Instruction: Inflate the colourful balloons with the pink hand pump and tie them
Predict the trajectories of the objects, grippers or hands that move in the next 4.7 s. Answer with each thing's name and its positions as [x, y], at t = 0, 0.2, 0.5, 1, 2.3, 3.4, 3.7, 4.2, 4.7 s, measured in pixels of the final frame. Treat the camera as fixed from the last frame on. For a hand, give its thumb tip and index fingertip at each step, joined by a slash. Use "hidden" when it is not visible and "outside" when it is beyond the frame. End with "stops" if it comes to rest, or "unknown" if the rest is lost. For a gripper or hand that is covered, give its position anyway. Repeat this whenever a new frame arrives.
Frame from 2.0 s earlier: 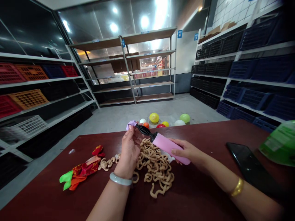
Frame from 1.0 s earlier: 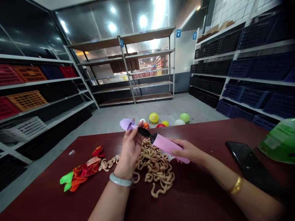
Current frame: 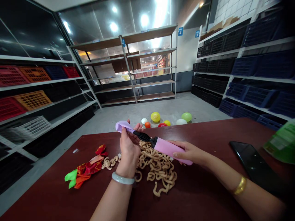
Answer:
pink hand pump: [166, 148] [166, 147] [166, 146] [167, 146] [166, 145] [190, 147] [191, 149] [173, 126] [191, 145]
light purple balloon: [122, 126] [126, 125] [130, 127] [132, 128] [137, 119] [161, 111] [159, 114] [154, 116] [159, 109]
left hand: [126, 126]/[130, 120] [129, 125]/[132, 121] [137, 125]/[138, 123] [136, 125]/[139, 126] [144, 120]/[148, 118] [170, 114]/[168, 112] [167, 116]/[166, 115] [162, 115]/[161, 117] [165, 113]/[166, 114]
right hand: [173, 156]/[164, 142] [173, 154]/[165, 141] [173, 154]/[165, 140] [173, 154]/[165, 141] [172, 155]/[165, 146] [173, 115]/[169, 118] [172, 118]/[170, 118] [169, 128]/[166, 119] [170, 122]/[168, 118]

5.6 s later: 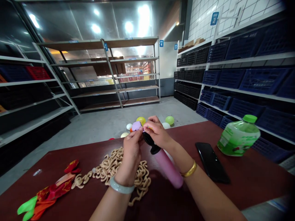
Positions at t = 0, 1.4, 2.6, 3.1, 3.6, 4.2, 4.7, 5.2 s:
pink hand pump: [162, 159] [136, 156] [143, 155] [143, 156] [142, 155] [143, 156] [143, 156] [147, 155]
light purple balloon: [136, 126] [81, 142] [97, 136] [72, 145] [102, 137] [97, 138] [71, 145] [101, 136]
left hand: [142, 127]/[142, 130] [93, 138]/[97, 139] [112, 138]/[114, 141] [92, 139]/[94, 143] [118, 139]/[120, 143] [114, 140]/[114, 143] [97, 140]/[96, 144] [120, 140]/[121, 144]
right hand: [144, 129]/[142, 131] [145, 164]/[139, 148] [149, 159]/[144, 146] [152, 160]/[146, 148] [147, 160]/[143, 146] [149, 160]/[144, 147] [152, 160]/[146, 148] [151, 166]/[146, 154]

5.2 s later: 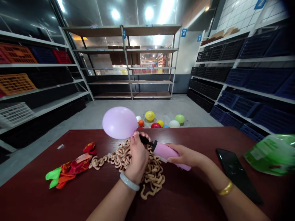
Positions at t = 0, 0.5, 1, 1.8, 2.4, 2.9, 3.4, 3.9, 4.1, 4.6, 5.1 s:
pink hand pump: [164, 151] [161, 149] [165, 149] [165, 150] [168, 146] [171, 149] [179, 163] [178, 161] stops
light purple balloon: [120, 123] [98, 121] [122, 120] [114, 121] [104, 123] [123, 114] [149, 115] [177, 118] [178, 117] [135, 113] [126, 109]
left hand: [138, 130]/[138, 134] [125, 126]/[124, 130] [143, 131]/[143, 135] [136, 129]/[137, 134] [125, 127]/[124, 132] [138, 127]/[140, 133] [157, 135]/[155, 142] [171, 144]/[170, 151] [170, 144]/[169, 149] [134, 126]/[134, 129] [132, 125]/[132, 128]
right hand: [168, 163]/[161, 150] [162, 157]/[165, 148] [164, 154]/[168, 148] [165, 157]/[168, 150] [167, 153]/[170, 146] [167, 155]/[176, 150] [163, 147]/[163, 140] [172, 139]/[172, 141] [172, 138]/[174, 138] [147, 137]/[146, 138] [147, 143]/[149, 143]

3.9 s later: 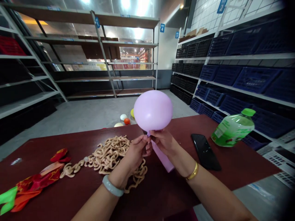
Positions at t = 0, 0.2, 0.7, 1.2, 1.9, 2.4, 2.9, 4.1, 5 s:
light purple balloon: [153, 111] [154, 110] [110, 110] [100, 107] [121, 110] [123, 111] [137, 112] [120, 107] [131, 111]
left hand: [149, 136]/[149, 144] [148, 137]/[147, 142] [111, 124]/[111, 128] [108, 124]/[109, 127] [124, 127]/[126, 128] [123, 126]/[125, 130] [129, 131]/[126, 135] [124, 132]/[118, 132] [129, 130]/[131, 130]
right hand: [149, 132]/[150, 133] [149, 130]/[152, 131] [127, 134]/[126, 135] [129, 140]/[131, 140] [126, 131]/[128, 134] [127, 129]/[131, 129] [112, 119]/[110, 119] [125, 126]/[128, 127] [127, 137]/[126, 140]

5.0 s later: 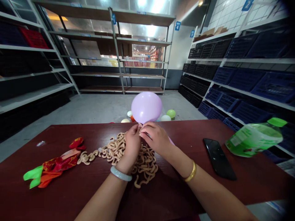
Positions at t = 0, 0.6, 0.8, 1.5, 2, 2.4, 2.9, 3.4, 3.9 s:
beige curved balloon clip: [140, 128] [149, 134] [150, 134] [149, 131] stops
left hand: [143, 126]/[144, 127] [147, 127]/[149, 129] [148, 130]/[150, 131] [150, 129]/[153, 131] [149, 127]/[150, 134] [151, 128]/[150, 136] [150, 129]/[151, 134] [151, 129]/[150, 135] [150, 128]/[151, 131]
right hand: [142, 133]/[141, 135] [150, 128]/[147, 129] [149, 128]/[148, 129] [153, 127]/[153, 130] [154, 126]/[152, 127] [153, 126]/[151, 129] [151, 128]/[151, 130] [154, 125]/[152, 127] [151, 127]/[152, 130]

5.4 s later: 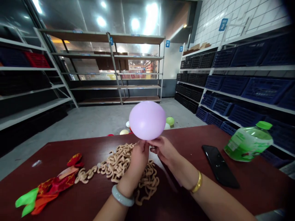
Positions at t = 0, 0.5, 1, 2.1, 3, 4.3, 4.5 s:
pink hand pump: [169, 171] [169, 171] [169, 171] [169, 171] [172, 158] [162, 155] [160, 152]
light purple balloon: [147, 120] [142, 108] [125, 129] hidden hidden hidden hidden
red balloon: [75, 160] [75, 160] [75, 160] [130, 126] [135, 132] [133, 130] [133, 131]
left hand: [149, 140]/[151, 142] [141, 136]/[144, 136] [121, 134]/[125, 131] [127, 129]/[130, 129] [134, 133]/[136, 131] [131, 131]/[134, 131] [133, 130]/[136, 131]

